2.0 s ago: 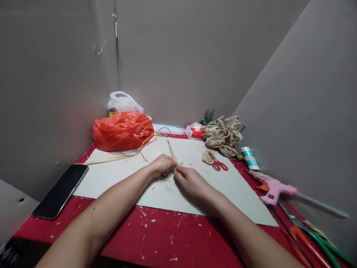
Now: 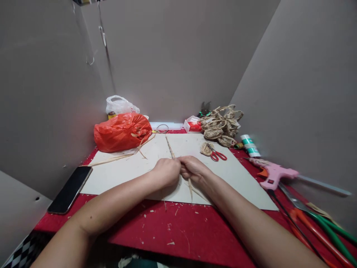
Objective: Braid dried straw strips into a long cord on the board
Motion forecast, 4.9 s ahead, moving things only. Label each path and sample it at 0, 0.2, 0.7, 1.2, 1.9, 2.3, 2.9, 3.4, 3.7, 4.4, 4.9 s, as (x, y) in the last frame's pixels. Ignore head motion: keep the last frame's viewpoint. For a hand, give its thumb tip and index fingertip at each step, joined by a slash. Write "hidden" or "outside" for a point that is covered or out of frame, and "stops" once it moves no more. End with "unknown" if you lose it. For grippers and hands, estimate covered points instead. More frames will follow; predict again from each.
dried straw strip: (139, 150) (139, 150) (144, 146) (150, 135) (143, 147) (147, 142) (144, 168) (161, 182) (167, 171) (175, 181) (178, 186)
left hand: (178, 172)/(178, 172) (176, 176)/(172, 179) (144, 140)/(142, 143) (148, 134)/(148, 135) (129, 150)/(128, 152) (144, 147)/(143, 147) (147, 157)/(144, 159) (169, 158)/(166, 157) (174, 162)/(173, 163) (173, 161)/(171, 163) (174, 165)/(170, 164)

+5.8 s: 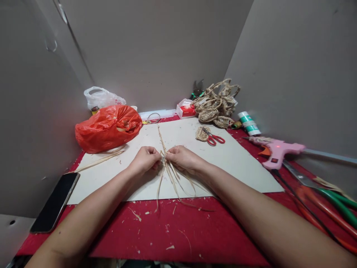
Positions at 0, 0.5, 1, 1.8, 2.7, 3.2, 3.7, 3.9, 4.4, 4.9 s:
left hand: (161, 158)/(159, 159) (60, 85)/(73, 95) unknown
right hand: (165, 158)/(170, 162) (166, 159)/(167, 162) (164, 155)/(172, 158) (165, 151)/(172, 156) (165, 153)/(172, 159) (231, 125)/(240, 139) (166, 155)/(170, 158) (166, 153)/(170, 158) (169, 151)/(174, 157) (169, 152)/(171, 158)

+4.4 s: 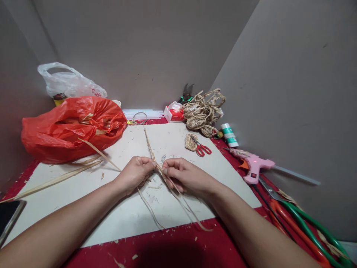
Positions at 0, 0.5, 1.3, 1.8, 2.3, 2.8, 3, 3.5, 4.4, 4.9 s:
braided straw cord: (153, 159) (155, 159) (155, 160) (154, 161) (153, 159) (151, 163) (151, 162) (159, 171) (154, 166) (153, 165)
left hand: (159, 163)/(156, 172) (160, 164)/(156, 171) (160, 167)/(153, 174) (161, 166)/(158, 174) (162, 169)/(157, 176) (151, 173)/(148, 181) (152, 176)/(149, 182) (153, 201)/(148, 209) (156, 172)/(152, 179) (155, 173)/(154, 177)
right hand: (162, 169)/(167, 175) (161, 168)/(162, 174) (158, 174)/(165, 184) (156, 184)/(165, 192) (153, 164)/(162, 177) (152, 170)/(160, 176) (152, 169)/(159, 177) (156, 173)/(164, 175) (154, 175)/(158, 181) (161, 174)/(162, 181)

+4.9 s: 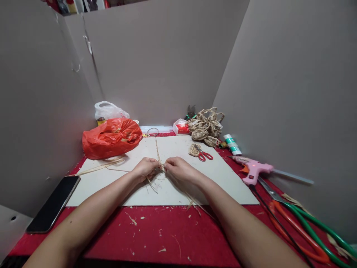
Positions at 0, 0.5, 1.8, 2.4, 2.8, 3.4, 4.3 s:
dried straw strip: hidden hidden hidden (116, 162) (122, 181) (144, 188) (142, 183)
left hand: (161, 166)/(160, 168) (163, 166)/(159, 169) (143, 168)/(143, 170) (112, 168)/(107, 171) (125, 162)/(125, 161) (162, 167)/(160, 165) (161, 166)/(162, 169)
right hand: (165, 166)/(166, 172) (158, 178)/(163, 186) (161, 164)/(168, 168) stops

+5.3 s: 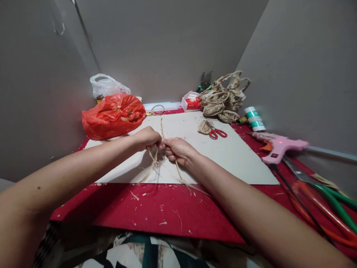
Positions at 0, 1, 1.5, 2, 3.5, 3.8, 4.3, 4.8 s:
left hand: (161, 143)/(161, 145) (159, 140)/(159, 140) (167, 144)/(159, 148) (166, 147)/(162, 151) (166, 146)/(162, 148) (166, 145)/(161, 149) (161, 147)/(159, 152) (164, 161)/(165, 164)
right hand: (159, 140)/(165, 146) (161, 147)/(166, 148) (163, 147)/(172, 148) (161, 149)/(170, 152) (165, 152)/(176, 163) (160, 141)/(164, 150) (160, 143)/(170, 151) (160, 146)/(171, 151)

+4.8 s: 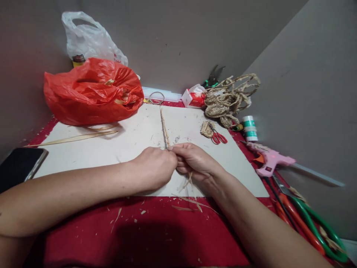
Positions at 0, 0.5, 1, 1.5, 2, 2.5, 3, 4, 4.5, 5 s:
left hand: (170, 169)/(170, 172) (169, 147)/(171, 154) (167, 149)/(171, 155) (169, 144)/(167, 153) (169, 149)/(169, 156) (172, 148)/(166, 154) (175, 151)/(169, 155) (173, 150)/(167, 155) (170, 159)/(163, 163) (159, 170)/(149, 172)
right hand: (167, 148)/(180, 156) (171, 147)/(174, 154) (170, 148)/(174, 156) (170, 150)/(171, 159) (175, 152)/(178, 162) (170, 158)/(173, 168) (179, 222)/(192, 235) (169, 146)/(181, 155) (168, 148)/(181, 157) (167, 152)/(170, 158)

